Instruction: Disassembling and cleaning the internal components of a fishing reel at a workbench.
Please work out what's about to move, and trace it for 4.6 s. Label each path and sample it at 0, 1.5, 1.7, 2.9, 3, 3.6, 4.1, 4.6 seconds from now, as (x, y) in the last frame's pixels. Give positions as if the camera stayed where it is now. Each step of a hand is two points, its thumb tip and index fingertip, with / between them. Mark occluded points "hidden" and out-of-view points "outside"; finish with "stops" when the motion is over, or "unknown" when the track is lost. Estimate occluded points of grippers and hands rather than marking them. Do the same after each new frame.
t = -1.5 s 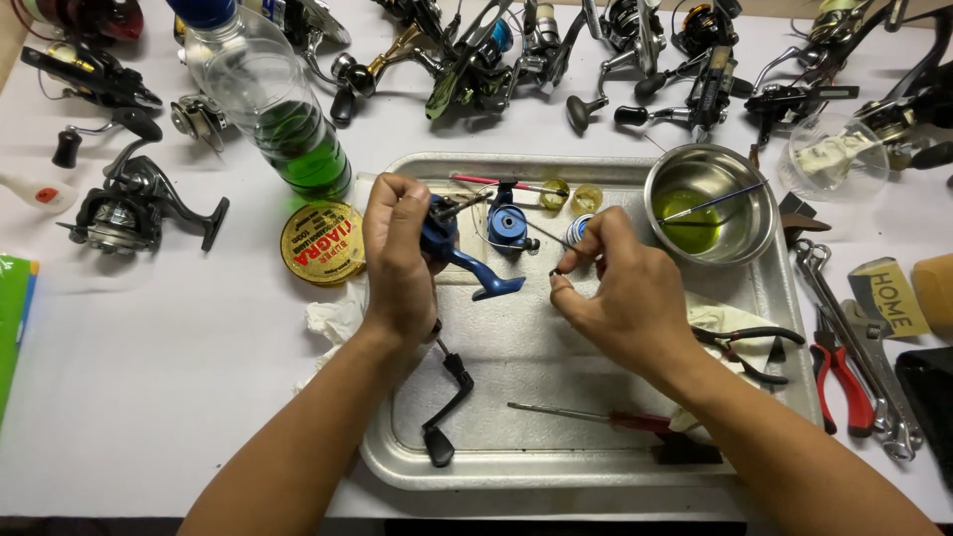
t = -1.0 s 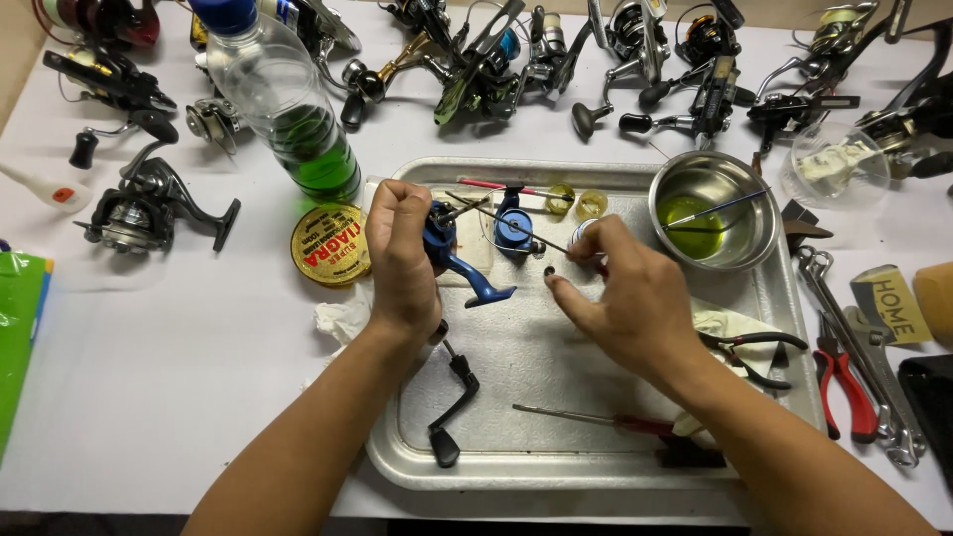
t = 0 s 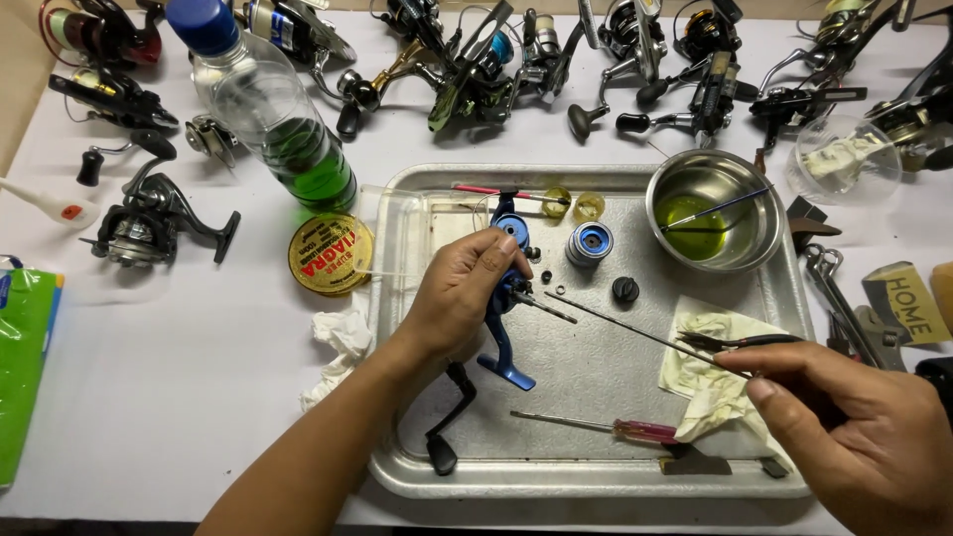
blue fishing reel body: (502, 301) (507, 310) (511, 311) (505, 307) (504, 302) (508, 303) (506, 292) (498, 281)
long screwdriver with red handle: (692, 353) (680, 348) (683, 341) (667, 348) (665, 336) (681, 330) (676, 310) (665, 291)
left hand: (511, 241)/(528, 277) (522, 255)/(517, 293) (525, 258)/(520, 295) (515, 259)/(508, 295) (509, 254)/(508, 288) (514, 260)/(498, 297) (503, 251)/(502, 284) (491, 241)/(491, 274)
right hand: (758, 378)/(725, 362) (717, 369)/(702, 337) (715, 363)/(701, 345) (694, 380)/(665, 337) (709, 355)/(666, 324) (698, 346)/(705, 338) (700, 323)/(695, 315) (683, 312)/(689, 296)

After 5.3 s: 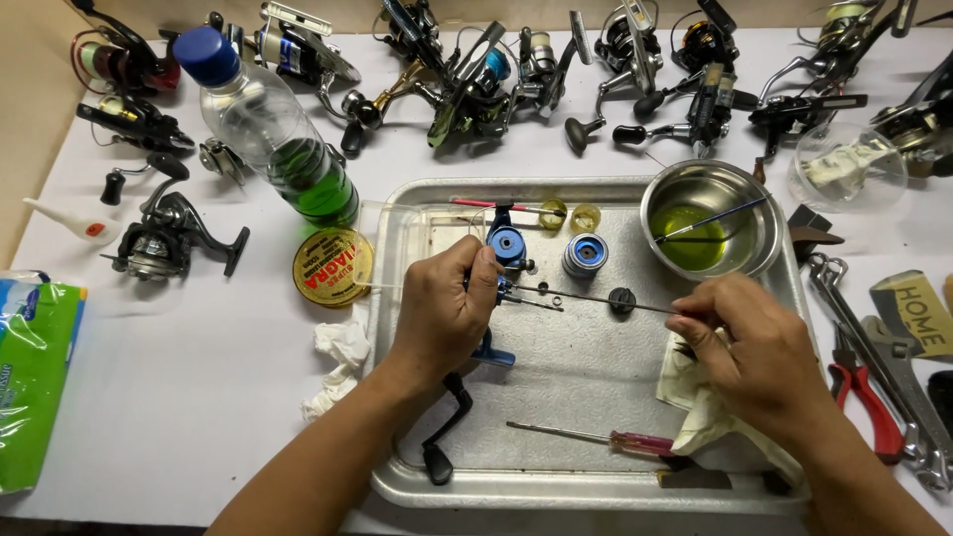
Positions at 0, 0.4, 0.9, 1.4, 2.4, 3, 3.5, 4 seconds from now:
left hand: (489, 254)/(489, 286) (489, 252)/(489, 285) (489, 250)/(491, 285) (491, 250)/(497, 280) (492, 251)/(487, 288) (502, 257)/(490, 293) (509, 262)/(488, 292) (512, 261)/(491, 293)

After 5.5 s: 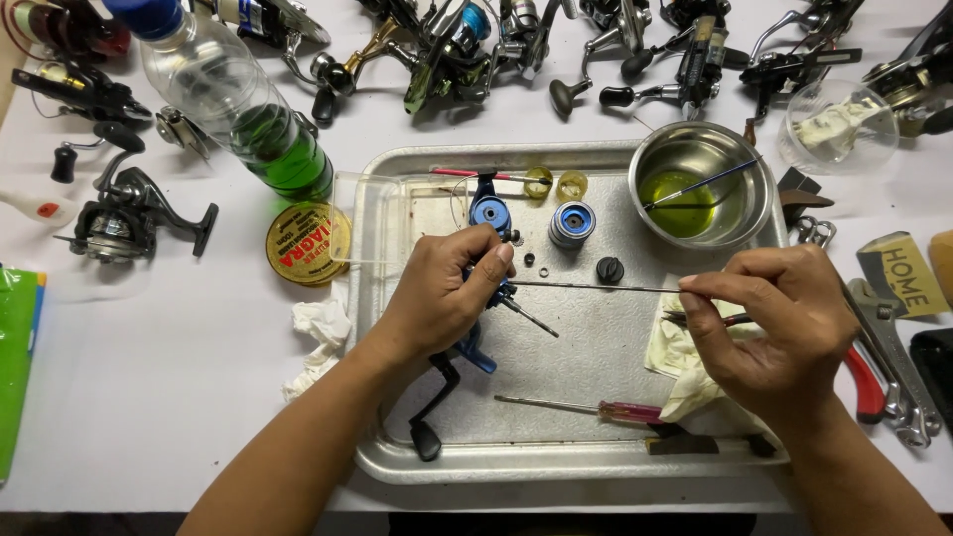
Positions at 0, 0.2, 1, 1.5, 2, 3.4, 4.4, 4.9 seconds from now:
left hand: (510, 248)/(499, 280) (511, 250)/(492, 282) (508, 243)/(488, 275) (505, 239)/(486, 272) (506, 241)/(489, 270) (492, 227)/(498, 262) (500, 231)/(492, 258) (497, 230)/(482, 255)

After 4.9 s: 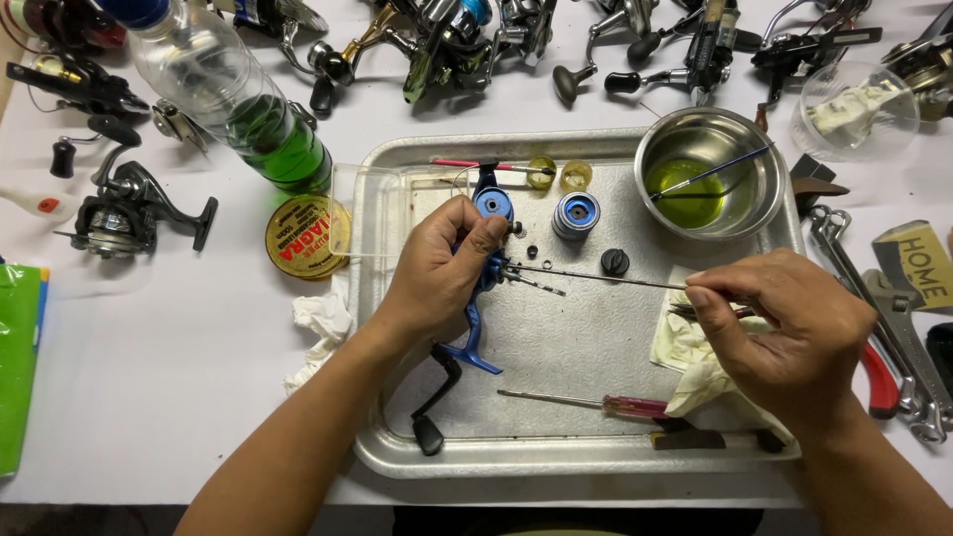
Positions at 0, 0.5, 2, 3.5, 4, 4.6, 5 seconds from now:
long screwdriver with red handle: (666, 286) (664, 285) (648, 283) (635, 302) stops
left hand: (498, 222)/(483, 248) (501, 221)/(478, 249) (488, 218)/(471, 249) (479, 205)/(466, 239) (484, 208)/(471, 243) stops
right hand: (692, 282)/(697, 288) (685, 282)/(692, 284) (673, 296)/(663, 278) (663, 316)/(643, 299) stops

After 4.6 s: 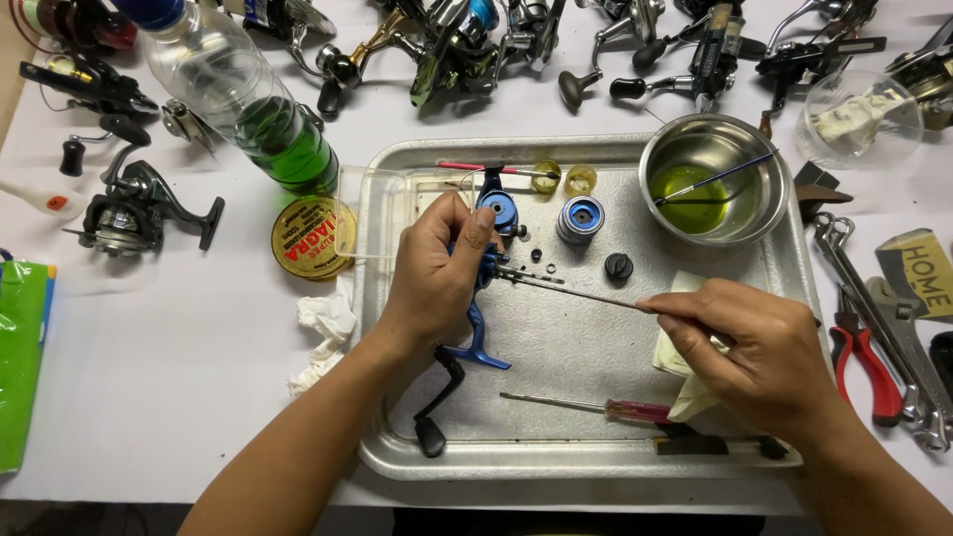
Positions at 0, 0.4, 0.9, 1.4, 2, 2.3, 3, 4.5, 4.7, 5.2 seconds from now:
long screwdriver with red handle: (636, 307) (636, 307) (637, 322) (643, 313) (645, 303) (652, 290) (647, 292) (652, 294) (642, 294) (640, 298)
left hand: (490, 214)/(478, 246) (493, 217)/(477, 250) (501, 233)/(492, 252) (489, 214)/(476, 244) (490, 223)/(482, 249) (495, 223)/(482, 250) (491, 222)/(481, 249) stops
right hand: (664, 320)/(644, 306) (665, 319)/(646, 307) (657, 334)/(631, 356) (668, 328)/(663, 317) (668, 304)/(651, 321) (664, 306)/(680, 292) (671, 296)/(664, 301) (654, 312)/(680, 300) (656, 304)/(656, 307) (649, 305)/(648, 302)

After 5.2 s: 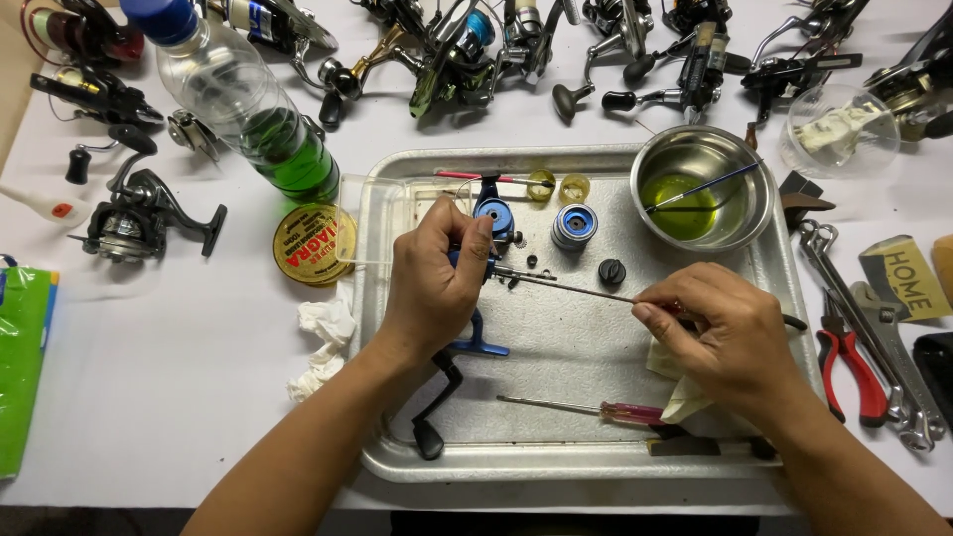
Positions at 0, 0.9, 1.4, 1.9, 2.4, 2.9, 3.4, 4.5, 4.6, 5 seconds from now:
long screwdriver with red handle: (631, 301) (626, 303) (627, 308) (621, 310) (624, 304) (609, 312) (614, 321) (607, 331) stops
screwdriver with pink translucent handle: (590, 409) (590, 409) (590, 409) (590, 409) (590, 409) (590, 409) (590, 409) (652, 317) (638, 315) (612, 311)
left hand: (485, 223)/(471, 253) (489, 228)/(479, 254) (495, 236)/(482, 258) (499, 238)/(481, 262) (493, 233)/(480, 255) (492, 230)/(477, 253) (490, 228)/(473, 253) (486, 229)/(476, 255) (489, 233)/(478, 257) (494, 239)/(486, 263)
right hand: (640, 308)/(639, 305) (638, 312)/(637, 314) (632, 321)/(637, 315) (629, 318)/(627, 317) (627, 316)/(636, 309) (632, 322)/(620, 308) (622, 321)/(623, 316) (694, 339)/(674, 327) (674, 334)/(657, 327) (642, 322)/(631, 318)

